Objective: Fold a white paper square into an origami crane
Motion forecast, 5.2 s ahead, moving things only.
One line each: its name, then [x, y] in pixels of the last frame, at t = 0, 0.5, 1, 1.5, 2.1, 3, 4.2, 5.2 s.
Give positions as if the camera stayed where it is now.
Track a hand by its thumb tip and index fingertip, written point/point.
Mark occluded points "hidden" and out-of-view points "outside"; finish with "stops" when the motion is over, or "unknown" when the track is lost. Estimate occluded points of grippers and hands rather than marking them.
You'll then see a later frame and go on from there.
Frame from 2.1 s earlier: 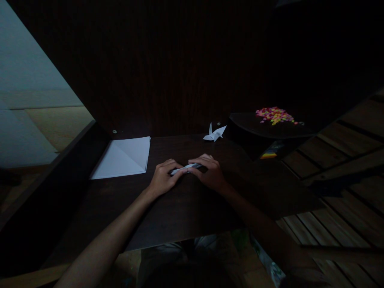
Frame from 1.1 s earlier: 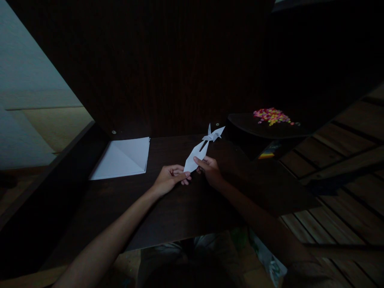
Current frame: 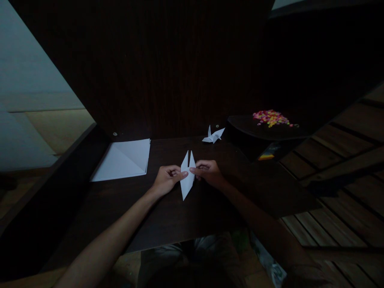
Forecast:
white origami crane: [188, 174] [188, 183] [184, 184] [184, 191] [183, 192] [183, 184] [180, 185] [189, 173]
left hand: [189, 173]/[185, 176] [190, 182]/[187, 182] [191, 180]/[193, 179] [194, 182]/[191, 181] [194, 180]/[189, 183] [189, 172]/[188, 173] [188, 171]/[187, 173] [182, 176]/[188, 175]
right hand: [191, 169]/[194, 172] [198, 168]/[194, 168] [196, 170]/[193, 164] [192, 176]/[192, 167] [192, 175]/[191, 176] [191, 172]/[187, 171] [189, 170]/[191, 174] [197, 159]/[198, 163]

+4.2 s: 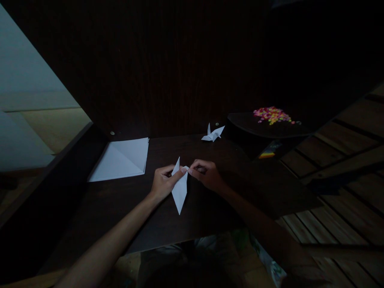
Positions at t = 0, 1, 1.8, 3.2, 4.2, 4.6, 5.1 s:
white origami crane: [179, 185] [188, 173] [184, 174] [183, 176] [186, 179] stops
left hand: [187, 171]/[186, 172] [181, 176]/[187, 174] [184, 168]/[183, 170] [185, 179]/[180, 178] [185, 180]/[180, 184] [186, 184]/[180, 187] [187, 182]/[184, 186]
right hand: [188, 170]/[190, 173] [196, 158]/[197, 162] [201, 153]/[200, 163] [188, 176]/[189, 176] [190, 178]/[192, 178] stops

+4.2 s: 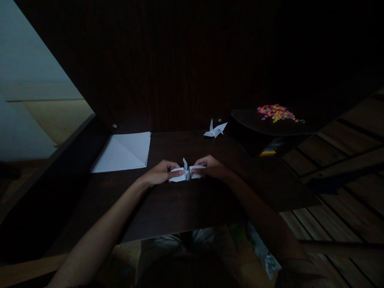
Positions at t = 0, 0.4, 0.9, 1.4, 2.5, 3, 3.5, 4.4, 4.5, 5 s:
left hand: [187, 174]/[181, 178] [187, 178]/[181, 180] [188, 176]/[184, 180] [188, 175]/[184, 177] [181, 172]/[178, 175] [180, 172]/[175, 176] [182, 170]/[178, 173] [187, 182]/[182, 182] stops
right hand: [191, 172]/[193, 173] [191, 174]/[194, 175] [190, 175]/[192, 174] [190, 174]/[193, 173] [193, 169]/[199, 172] [194, 169]/[199, 172] [194, 168]/[198, 170] [192, 183]/[192, 183] [193, 183]/[194, 183] [194, 182]/[197, 182]

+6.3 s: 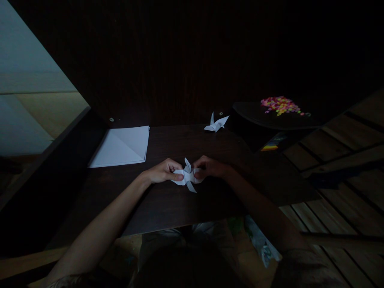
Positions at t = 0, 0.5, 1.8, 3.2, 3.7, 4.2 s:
white origami crane: [188, 176] [188, 176] [189, 177] [182, 150] [186, 158] [186, 160]
left hand: [185, 180]/[182, 181] [184, 181]/[181, 182] [184, 180]/[181, 181] [183, 155]/[184, 153] [187, 161]/[185, 168] [181, 159]/[180, 156]
right hand: [194, 178]/[197, 178] [195, 178]/[198, 177] [199, 178]/[201, 175] [197, 150]/[196, 145] [193, 153]/[192, 155] [192, 157]/[193, 158]

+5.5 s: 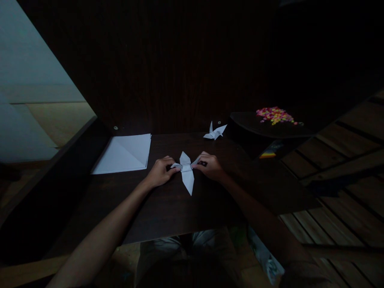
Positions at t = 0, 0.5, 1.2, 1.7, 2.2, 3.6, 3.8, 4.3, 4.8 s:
white origami crane: [187, 170] [190, 170] [191, 173] [191, 175] [192, 174] [191, 166] [191, 166] [192, 166] [193, 161]
left hand: [181, 168]/[177, 171] [180, 175]/[185, 172] [181, 172]/[191, 167] [184, 174]/[191, 168] [181, 172]/[192, 167] [183, 166]/[182, 162] [182, 164]/[183, 163] [184, 165]/[184, 166] [181, 162]/[180, 161]
right hand: [192, 165]/[197, 168] [196, 163]/[195, 165] [194, 166]/[194, 167] [193, 167]/[193, 169] [194, 167]/[193, 169] [196, 162]/[197, 163] [196, 162]/[198, 164] [197, 161]/[199, 161] [198, 157]/[200, 159]

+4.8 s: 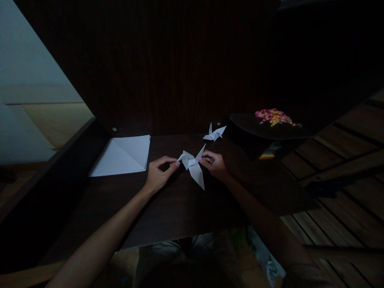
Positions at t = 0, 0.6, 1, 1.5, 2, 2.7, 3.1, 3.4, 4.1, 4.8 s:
white origami crane: [193, 163] [193, 163] [191, 163] [189, 168] [189, 170] [189, 163] [188, 163] [188, 164] [187, 166] [186, 170]
left hand: [180, 163]/[179, 163] [180, 163]/[179, 163] [179, 163]/[178, 161] [181, 164]/[179, 165] [180, 163]/[179, 166] [182, 167]/[181, 162] [180, 168]/[181, 167] [179, 168]/[180, 166] [181, 170]/[183, 168] [179, 170]/[180, 172]
right hand: [198, 159]/[199, 161] [198, 159]/[200, 161] [198, 160]/[200, 161] [195, 163]/[196, 165] [194, 164]/[196, 166] [197, 159]/[195, 161] [197, 161]/[193, 161] [196, 161]/[193, 162] [195, 162]/[193, 164] [192, 167]/[192, 170]

